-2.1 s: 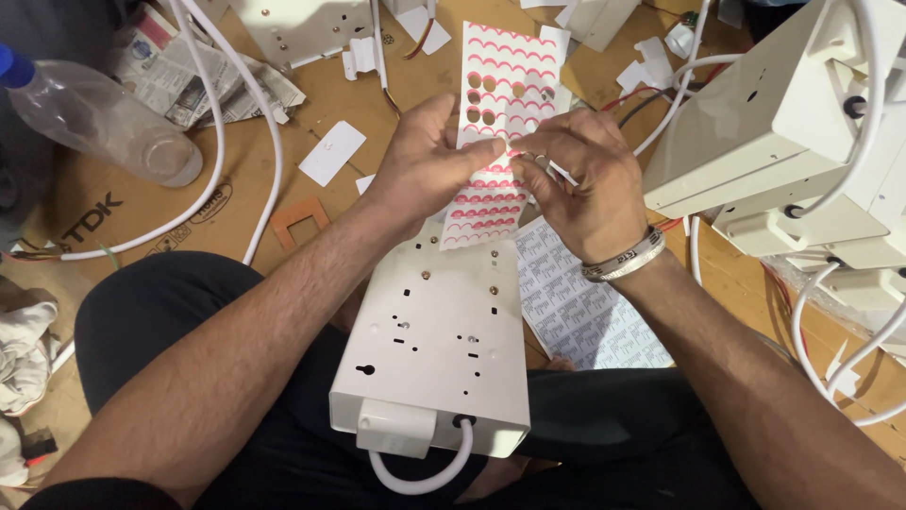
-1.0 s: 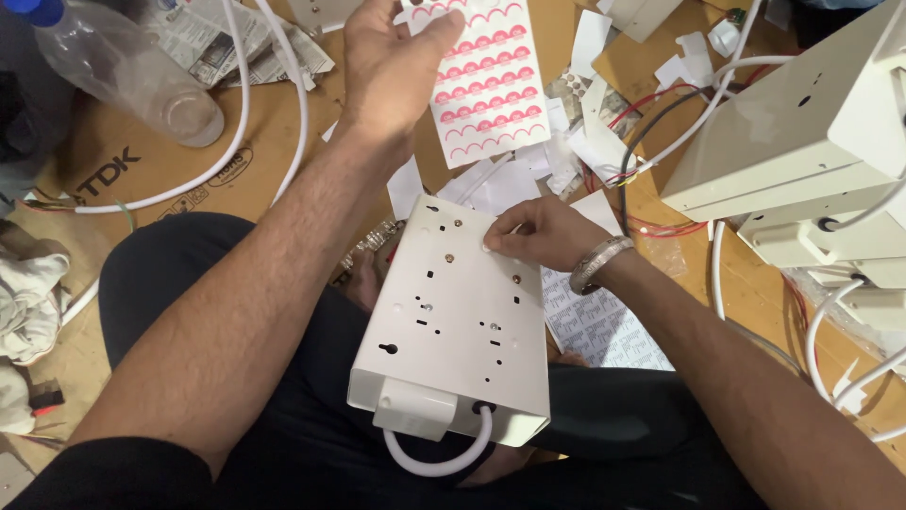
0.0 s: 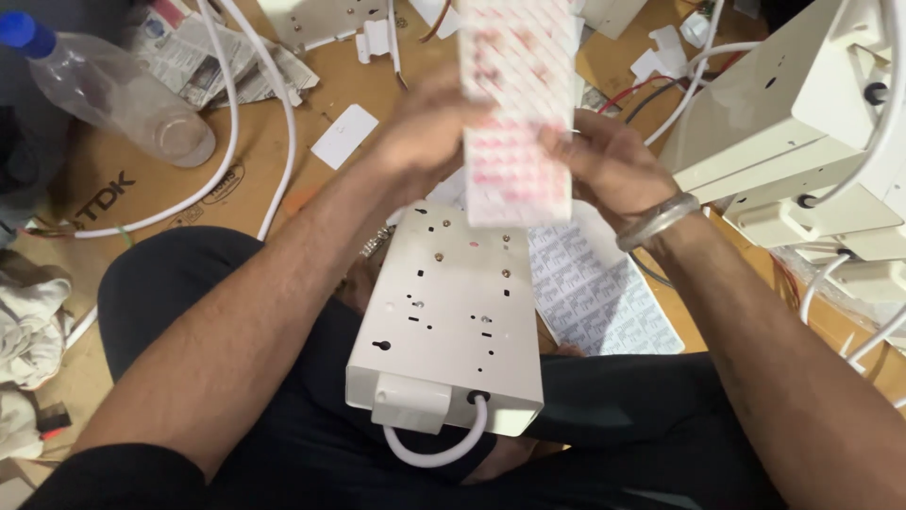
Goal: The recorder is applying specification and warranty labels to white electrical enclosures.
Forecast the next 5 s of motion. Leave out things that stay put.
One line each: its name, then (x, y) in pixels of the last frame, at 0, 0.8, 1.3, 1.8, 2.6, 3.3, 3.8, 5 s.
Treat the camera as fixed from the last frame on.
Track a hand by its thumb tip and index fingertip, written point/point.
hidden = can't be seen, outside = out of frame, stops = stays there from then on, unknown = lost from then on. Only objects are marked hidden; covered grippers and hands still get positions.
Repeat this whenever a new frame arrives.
sheet of round red stickers: (518, 102) (728, 331) stops
white electrical enclosure with cable: (447, 312) (443, 290) (412, 207) (398, 179) (584, 241) (595, 241) (588, 207) (603, 195)
left hand: (495, 104)/(510, 73) (512, 402)/(567, 326) (374, 265)/(397, 129) (341, 236)/(333, 111) (569, 386)/(586, 315) (551, 405)/(556, 366) (560, 361)/(555, 329) (571, 368)/(562, 345)
right hand: (562, 123)/(546, 127) (628, 289)/(641, 246) (500, 262)/(501, 178) (461, 260)/(494, 155) (679, 322)/(722, 214) (676, 322)/(713, 219) (677, 256)/(732, 154) (685, 216)/(753, 155)

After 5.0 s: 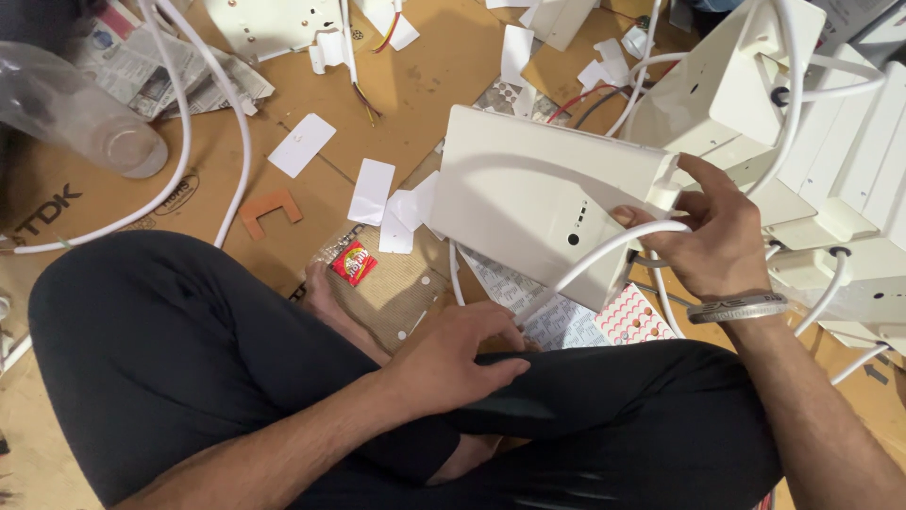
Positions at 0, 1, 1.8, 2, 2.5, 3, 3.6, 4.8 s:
white electrical enclosure with cable: (549, 203) (535, 146) (534, 129) (547, 96) outside outside outside outside
left hand: (522, 373)/(513, 350) (492, 273)/(500, 212) (501, 289)/(522, 229) (481, 274)/(489, 268) (492, 267)/(486, 232) (496, 277)/(490, 232) (498, 295)/(490, 239) (489, 310)/(506, 282)
right hand: (624, 220)/(681, 162) (518, 220)/(617, 123) (552, 180)/(643, 83) (564, 110)/(663, 3) outside outside outside outside

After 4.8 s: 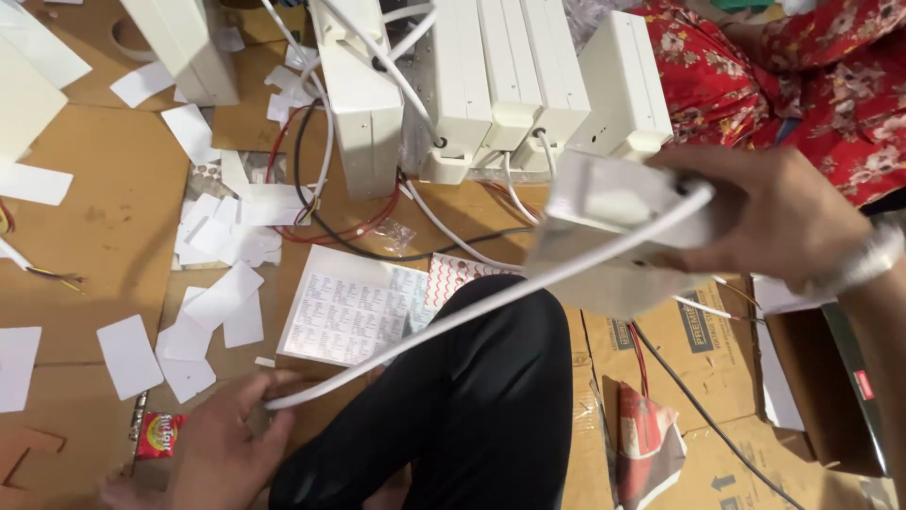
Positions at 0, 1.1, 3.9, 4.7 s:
white electrical enclosure with cable: (616, 234) (658, 321) (378, 290) outside
left hand: (288, 410)/(287, 372) (309, 393)/(313, 358) outside outside
right hand: (662, 272)/(648, 165) (661, 327)/(712, 249) unknown

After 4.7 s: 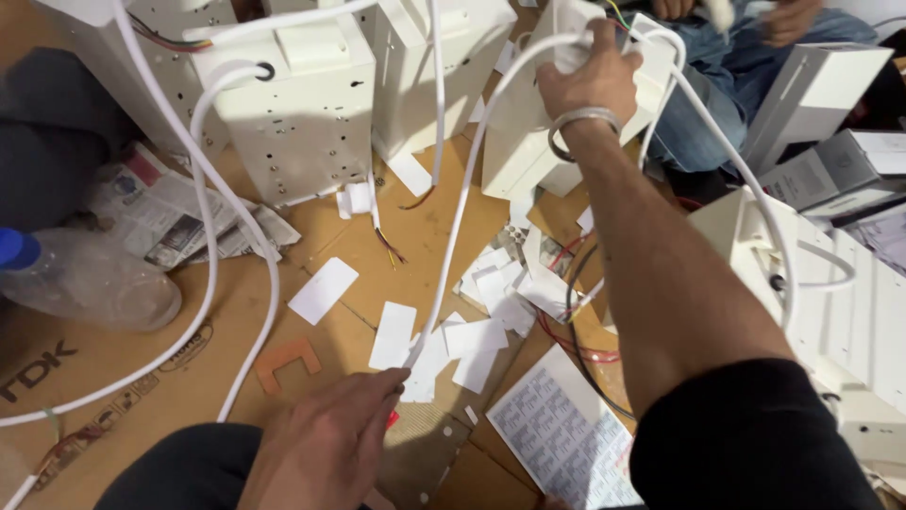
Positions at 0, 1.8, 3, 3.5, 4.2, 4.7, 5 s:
white electrical enclosure with cable: (538, 106) (580, 216) stops
white electrical enclosure with cable: (297, 113) (337, 169) (497, 351) (510, 367) (504, 370) (479, 403) (474, 405)
left hand: (384, 408)/(399, 368) (317, 181)/(300, 125) (402, 444)/(381, 341) (412, 460)/(384, 352) (417, 464)/(384, 349) (353, 347)/(379, 382) (362, 349)/(397, 374)
right hand: (547, 71)/(596, 25) (597, 390)/(596, 336) (685, 328)/(584, 288) (694, 341)/(604, 285) (653, 341)/(595, 294) (541, 354)/(524, 371) (535, 359)/(520, 371)

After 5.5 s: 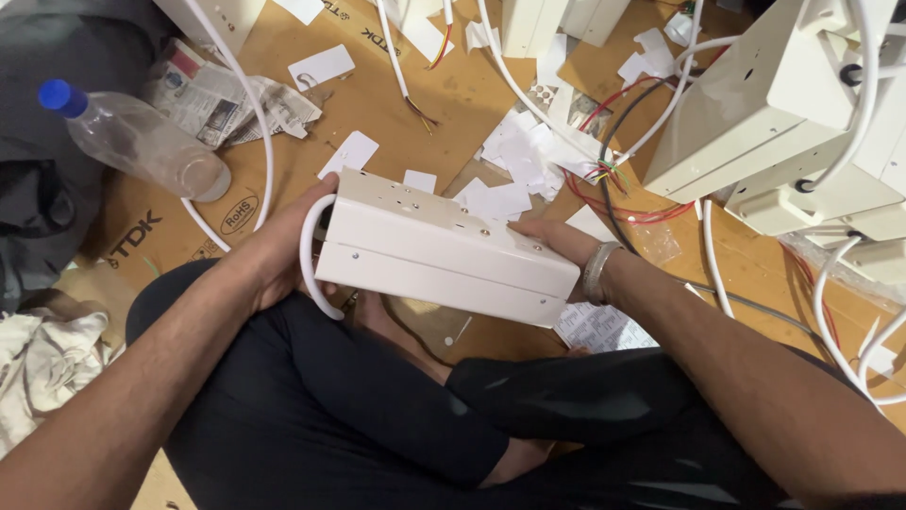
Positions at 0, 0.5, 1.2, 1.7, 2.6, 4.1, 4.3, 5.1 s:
sheet of round red stickers: (679, 314) (679, 314) (679, 314) (679, 314) (715, 327) (472, 117) (475, 111) (459, 116)
white electrical enclosure with cable: (446, 249) (448, 261) (436, 275) (432, 284) (418, 281) (440, 294) stops
left hand: (331, 173)/(368, 213) (341, 179)/(373, 235) (382, 217)/(352, 222) (371, 240)/(319, 228) (401, 206)/(359, 157) (462, 120)/(466, 107) (481, 150)/(481, 129) (480, 159)/(479, 136)
right hand: (515, 224)/(500, 254) (512, 239)/(497, 274) (501, 254)/(500, 299) (581, 213)/(598, 219) (679, 342)/(708, 293) (532, 155)/(527, 138) (527, 154)/(525, 141) (508, 172)/(503, 146)

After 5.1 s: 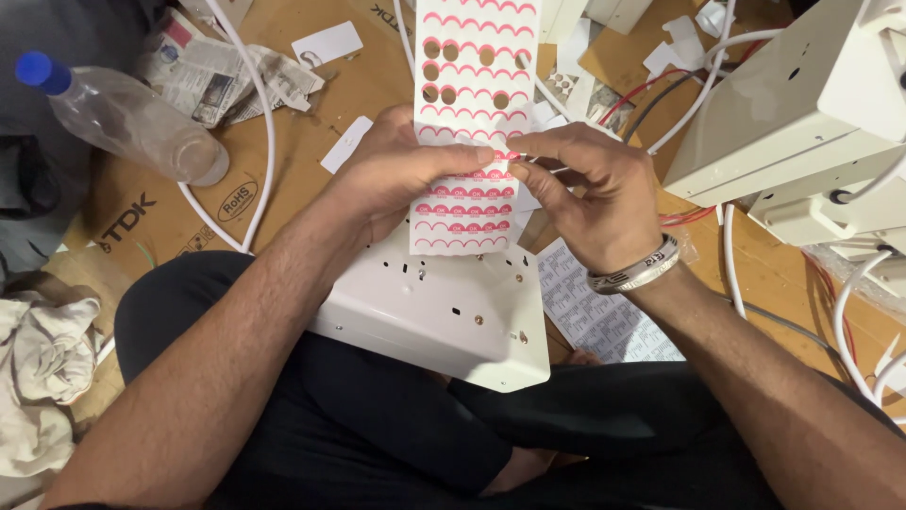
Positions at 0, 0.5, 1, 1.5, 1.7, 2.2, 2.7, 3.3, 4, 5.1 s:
sheet of round red stickers: (471, 125) (474, 138) (457, 132) (419, 113) (421, 116) (427, 119) (430, 120) (501, 155) (642, 312) (642, 312)
white electrical enclosure with cable: (436, 305) (436, 305) (436, 305) (436, 305) (436, 305) (436, 305) (436, 305) (436, 305) (442, 265) (511, 296)
left hand: (488, 155)/(488, 130) (483, 162)/(463, 133) (468, 142)/(464, 120) (420, 91)/(418, 73) (421, 92)/(418, 77) (426, 93)/(427, 78) (425, 92)/(423, 76) (493, 166)/(494, 150) (428, 204)/(380, 142) (467, 384)/(451, 252)
right hand: (517, 171)/(513, 142) (510, 184)/(512, 159) (519, 181)/(522, 167) (509, 281)/(507, 280) (508, 290)/(506, 291) (508, 294)/(507, 296) (503, 291)/(511, 289) (548, 179)/(536, 169) (546, 227)/(555, 237) (585, 184)/(606, 217)

